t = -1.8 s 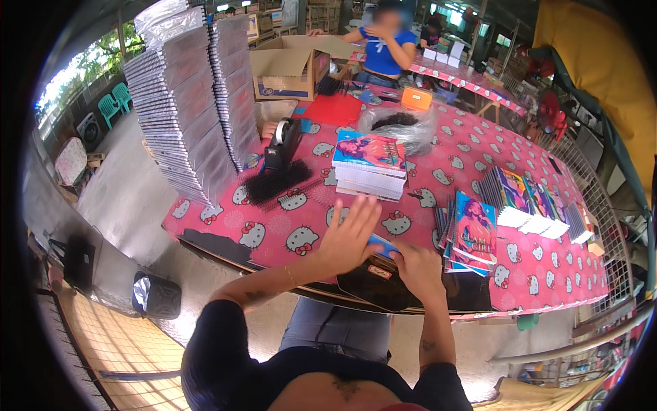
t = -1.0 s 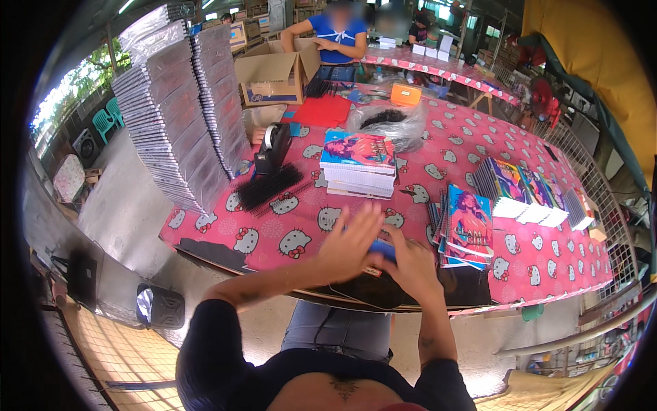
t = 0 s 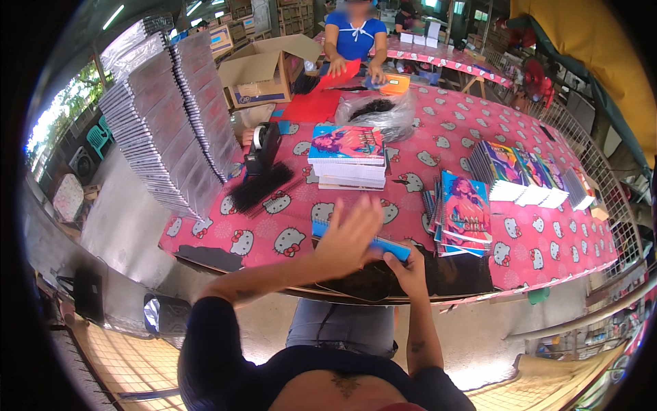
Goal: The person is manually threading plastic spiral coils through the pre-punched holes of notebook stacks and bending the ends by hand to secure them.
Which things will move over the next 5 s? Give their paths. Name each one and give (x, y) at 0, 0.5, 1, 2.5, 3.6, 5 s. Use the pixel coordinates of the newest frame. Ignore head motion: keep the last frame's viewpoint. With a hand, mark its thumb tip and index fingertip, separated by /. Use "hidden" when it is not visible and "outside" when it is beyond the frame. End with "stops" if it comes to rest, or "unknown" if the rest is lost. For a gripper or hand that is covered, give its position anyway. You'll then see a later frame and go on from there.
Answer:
pink and blue Glam Girl notebook: (373, 244) (353, 238) (349, 231) (461, 200) (466, 210) (466, 210)
pink and blue Glam Girl notebook: (347, 143) (347, 143) (347, 143) (347, 143) (393, 221) (375, 234)
left hand: (378, 244)/(374, 203) (385, 241)/(377, 195) (392, 252)/(390, 209) (403, 209)/(413, 191) (384, 221)/(387, 208) (316, 226)/(317, 222)
right hand: (386, 255)/(386, 248) (379, 255)/(377, 248) (382, 253)/(382, 245) (458, 230)/(481, 217) (399, 250)/(406, 231) (333, 223)/(334, 219)

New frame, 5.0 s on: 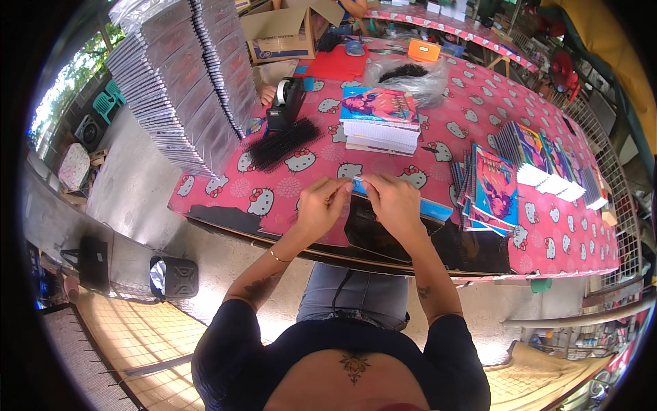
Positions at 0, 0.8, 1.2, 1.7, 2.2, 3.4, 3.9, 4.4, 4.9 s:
pink and blue Glam Girl notebook: (402, 200) (405, 202) (399, 198) (403, 201) (407, 204) (398, 207) (388, 204) (379, 195) (386, 197)
black plastic spiral coil: (323, 199) (333, 183) (322, 171) (335, 176) (350, 182) (364, 186) (367, 186) (372, 184) (376, 186)
left hand: (347, 187)/(347, 183) (356, 186)/(352, 174) (371, 197)/(363, 157) (375, 220)/(366, 177) (385, 224)/(390, 182) (399, 254)/(405, 213) (408, 228)/(415, 187) (415, 230)/(422, 188) (418, 209)/(423, 194)
right hand: (366, 186)/(367, 182) (368, 188)/(367, 183) (379, 189)/(381, 186) (402, 204)/(398, 190) (405, 202)/(399, 189) (413, 218)/(415, 213) (414, 222)/(411, 213) (408, 219)/(405, 203) (429, 214)/(424, 202)

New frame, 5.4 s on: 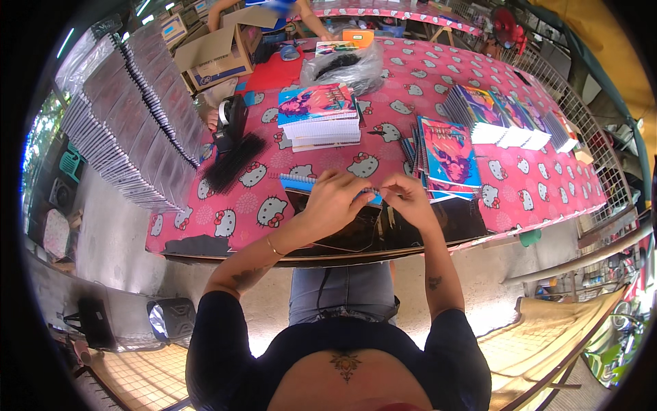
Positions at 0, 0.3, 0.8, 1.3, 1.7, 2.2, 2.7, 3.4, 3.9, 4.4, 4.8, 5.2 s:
pink and blue Glam Girl notebook: (331, 191) (352, 165) (466, 120) (450, 155) stops
pink and blue Glam Girl notebook: (317, 104) (317, 104) (316, 103) (340, 128) (377, 175) (378, 177) (337, 192) (348, 192) (352, 190) (349, 191) (352, 194) (354, 195)
black plastic spiral coil: hidden hidden hidden hidden hidden hidden hidden (280, 202) (283, 202) (269, 187) (273, 187) (290, 184)
left hand: (369, 197)/(367, 186) (333, 159)/(337, 139) (314, 128)/(315, 117) (315, 121)/(317, 109) (361, 164)/(366, 152) (372, 176)/(377, 162) (290, 192)/(285, 171) (295, 193)/(295, 182) (299, 191)/(295, 182) (308, 189)/(306, 175) (332, 215)/(310, 177) (342, 211)/(325, 167)
right hand: (381, 193)/(382, 189) (362, 216)/(386, 178) (495, 126)/(497, 109) (402, 154)/(409, 122) (385, 193)/(387, 184) (389, 200)/(391, 189) (362, 205)/(370, 186) (316, 195)/(315, 179) (314, 188)/(317, 182) (326, 186)/(323, 180) (330, 187)/(329, 181) (354, 199)/(352, 190)

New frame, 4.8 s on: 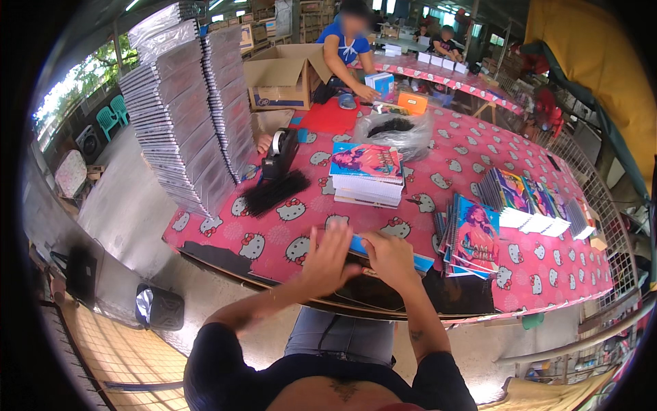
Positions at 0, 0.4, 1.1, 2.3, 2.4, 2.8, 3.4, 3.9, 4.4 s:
pink and blue Glam Girl notebook: (386, 254) (385, 254) (382, 255) (365, 246) (362, 244) (359, 241) (361, 243) (362, 244) (439, 248)
black plastic spiral coil: (313, 228) (330, 229) (344, 234) (354, 234) (358, 235) (363, 233) (364, 234) (364, 235) hidden
left hand: (361, 268)/(350, 228) (370, 265)/(366, 223) (380, 258)/(378, 215) (383, 298)/(395, 264) (398, 265)/(401, 226) (396, 285)/(406, 250) (401, 256)/(403, 247) (400, 258)/(400, 249) (418, 273)/(431, 261)
right hand: (367, 242)/(367, 236) (385, 258)/(386, 249) (384, 261)/(388, 236) (399, 266)/(395, 257) (397, 267)/(392, 257) (393, 263)/(391, 252) (415, 257)/(411, 249) (413, 258)/(411, 255) (413, 287)/(449, 251)

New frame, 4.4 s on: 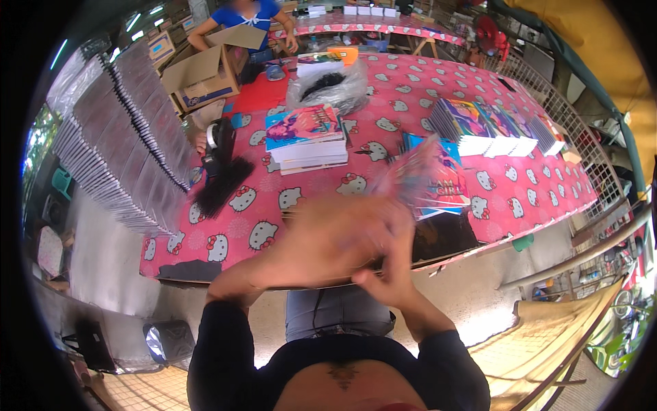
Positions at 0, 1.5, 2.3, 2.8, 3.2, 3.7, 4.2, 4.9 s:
pink and blue Glam Girl notebook: (395, 195) (437, 171) stops
pink and blue Glam Girl notebook: (303, 125) (359, 189) (337, 211) stops
black plastic spiral coil: hidden hidden hidden hidden hidden (239, 199) (264, 234) (261, 214)
left hand: (372, 232)/(382, 215) (359, 191)/(363, 175) (249, 187)/(242, 178) (240, 184)/(235, 178) (239, 180)/(233, 178) (251, 180)/(249, 162) (277, 221)/(275, 209) (294, 212)/(287, 189)
right hand: (371, 248)/(401, 198) (367, 219)/(366, 205) (370, 215)/(370, 205) (374, 216)/(371, 210) (369, 214)/(371, 208) (310, 237)/(307, 199) (301, 214)/(297, 205) (309, 211)/(305, 203)

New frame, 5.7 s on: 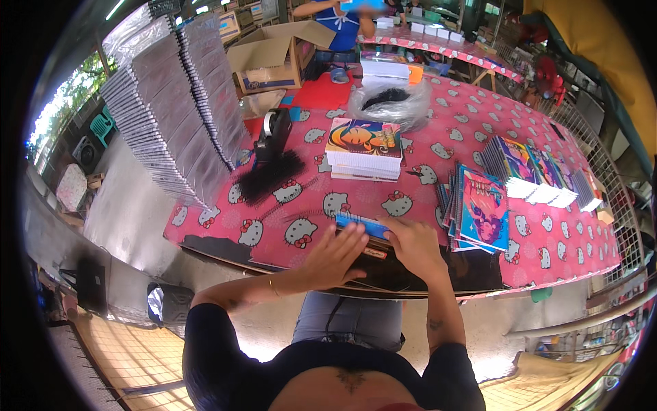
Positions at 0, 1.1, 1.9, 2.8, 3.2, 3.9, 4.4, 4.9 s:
pink and blue Glam Girl notebook: (382, 230) (381, 232) (362, 221) (362, 221) (348, 219) (496, 156) (474, 204) (462, 230)
stack of spiral-bound notebooks: (476, 213) (476, 213) (476, 213) (476, 213) (476, 213) (476, 213) (473, 214) (466, 232)
glossy black purse: (374, 262) (374, 262) (374, 262) (374, 262) (360, 246) (335, 204) stops
black plastic spiral coil: (309, 213) (346, 217) (358, 212) (361, 213) hidden hidden hidden hidden
left hand: (360, 263)/(359, 223) (386, 251)/(388, 209) (396, 236)/(394, 192) (399, 238)/(398, 225) (381, 230)/(378, 217) (463, 188)/(475, 182) (461, 182)/(462, 188) (452, 199)/(459, 202)
right hand: (388, 234)/(382, 220) (402, 240)/(414, 220) (390, 240)/(389, 232) (410, 236)/(410, 232) (389, 229)/(395, 222) (502, 209)/(506, 203) (494, 195)/(481, 202) (485, 238)/(506, 224)

